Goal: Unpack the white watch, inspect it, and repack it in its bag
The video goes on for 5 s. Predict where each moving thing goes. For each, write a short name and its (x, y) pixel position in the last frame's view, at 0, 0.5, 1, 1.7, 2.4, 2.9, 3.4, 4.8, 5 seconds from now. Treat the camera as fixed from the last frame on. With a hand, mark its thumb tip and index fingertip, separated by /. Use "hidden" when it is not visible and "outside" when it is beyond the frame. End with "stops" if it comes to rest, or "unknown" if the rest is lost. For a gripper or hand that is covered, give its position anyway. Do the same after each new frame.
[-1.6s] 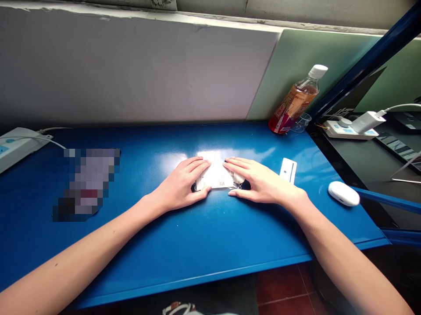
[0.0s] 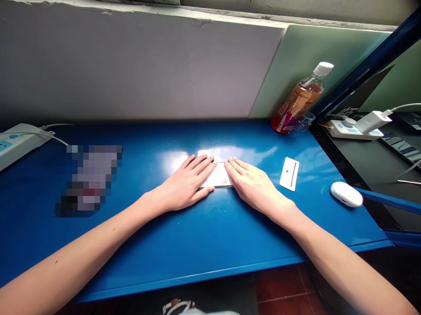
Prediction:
left hand: (213, 189)/(218, 165) (214, 188)/(219, 166) (213, 188)/(218, 166) (209, 186)/(214, 164) (214, 186)/(211, 161) (213, 185)/(213, 164) (213, 185)/(211, 161) (214, 186)/(211, 163) (214, 187)/(210, 164)
right hand: (235, 175)/(224, 164) (235, 175)/(226, 166) (237, 173)/(226, 166) (233, 181)/(229, 161) (232, 181)/(227, 167) (229, 179)/(224, 172) (242, 173)/(238, 169) (237, 176)/(231, 169) (244, 171)/(238, 165)

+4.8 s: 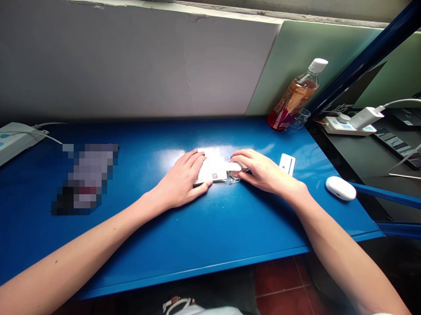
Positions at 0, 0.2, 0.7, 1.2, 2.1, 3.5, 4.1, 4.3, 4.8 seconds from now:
white wristwatch: (233, 167) (237, 164) (242, 149) (232, 159) (227, 146) (221, 148) (221, 146) (223, 145) (224, 144)
clear plastic bag with white insert: (214, 167) (214, 168) (215, 172) (198, 164) stops
left hand: (211, 183)/(208, 161) (211, 184)/(207, 162) (210, 180)/(202, 147) (220, 176)/(227, 149) (238, 170)/(243, 180) (231, 169)/(241, 178) (229, 168)/(240, 178) (231, 169)/(242, 185) (228, 168)/(242, 178)
right hand: (234, 173)/(228, 166) (241, 167)/(234, 162) (248, 154)/(243, 145) (236, 164)/(231, 152) (238, 119)/(220, 141) (225, 134)/(202, 138) (227, 132)/(203, 134) (227, 132)/(204, 137) (227, 131)/(207, 135)

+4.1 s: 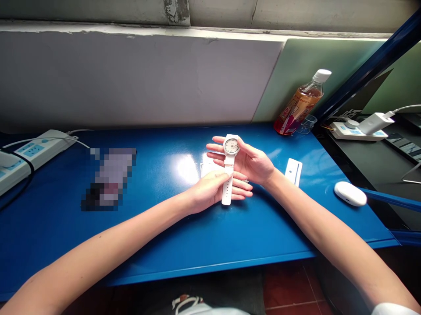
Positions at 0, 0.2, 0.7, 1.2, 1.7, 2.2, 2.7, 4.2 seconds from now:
right hand: (236, 138)/(214, 139) (237, 138)/(215, 142) (236, 136)/(218, 140) (236, 136)/(217, 140) (233, 139)/(215, 146) (233, 136)/(217, 145) (240, 133)/(218, 143) (237, 136)/(229, 145)

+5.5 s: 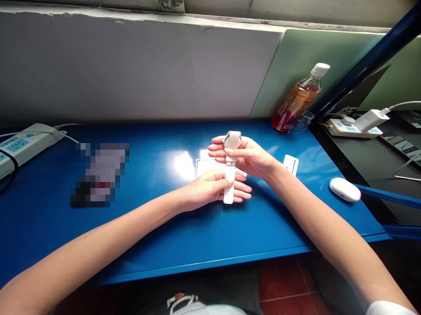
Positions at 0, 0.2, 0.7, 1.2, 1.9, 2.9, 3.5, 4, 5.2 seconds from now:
white wristwatch: (232, 147) (232, 145) (232, 144) (232, 144) (231, 145) (243, 145) (234, 155) (236, 161) (231, 160)
left hand: (241, 180)/(248, 180) (239, 177)/(247, 177) (238, 176)/(247, 179) (236, 175)/(246, 179) (236, 176)/(246, 179) (226, 159)/(238, 163) (241, 168)/(244, 176) (242, 172)/(246, 184) (219, 168)/(225, 164)
right hand: (224, 152)/(215, 141) (225, 150)/(216, 139) (227, 142)/(214, 137) (237, 127)/(213, 139) (245, 118)/(214, 138) (251, 116)/(242, 130) (233, 129)/(214, 144) (242, 119)/(211, 137) (234, 164)/(228, 155)

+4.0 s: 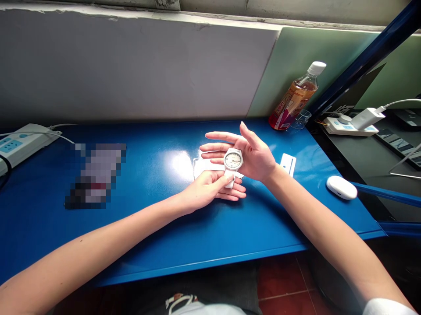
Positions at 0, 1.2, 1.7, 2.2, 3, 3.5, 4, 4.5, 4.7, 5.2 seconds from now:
white wristwatch: (233, 160) (228, 160) (229, 163) (241, 160) (238, 165) (238, 167) (236, 167) (234, 167) (230, 168) hidden
clear plastic bag with white insert: (209, 164) (209, 164) (209, 164) (219, 171) stops
left hand: (240, 172)/(243, 183) (217, 168)/(222, 163) (217, 169)/(223, 163) (227, 185)/(221, 161) stops
right hand: (238, 118)/(208, 137) (231, 164)/(225, 155) (233, 164)/(226, 159) (248, 155)/(241, 153) (242, 161)/(239, 156) (246, 169)/(240, 166) (242, 170)/(236, 168) (245, 168)/(239, 163) (242, 172)/(230, 159) (236, 175)/(226, 148)

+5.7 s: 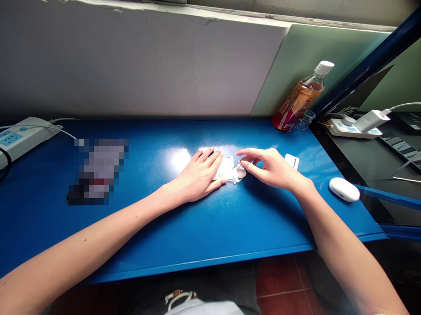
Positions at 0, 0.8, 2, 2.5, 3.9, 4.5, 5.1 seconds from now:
left hand: (227, 182)/(224, 157) (227, 181)/(225, 158) (227, 182)/(223, 157) (227, 181)/(222, 157) (227, 180)/(227, 160) (228, 181)/(225, 150) (219, 177)/(231, 156)
right hand: (243, 165)/(235, 157) (233, 177)/(230, 178) (234, 178)/(229, 172) (234, 178)/(231, 174) (234, 188)/(225, 178) (241, 161)/(229, 152) (241, 159)/(236, 160)

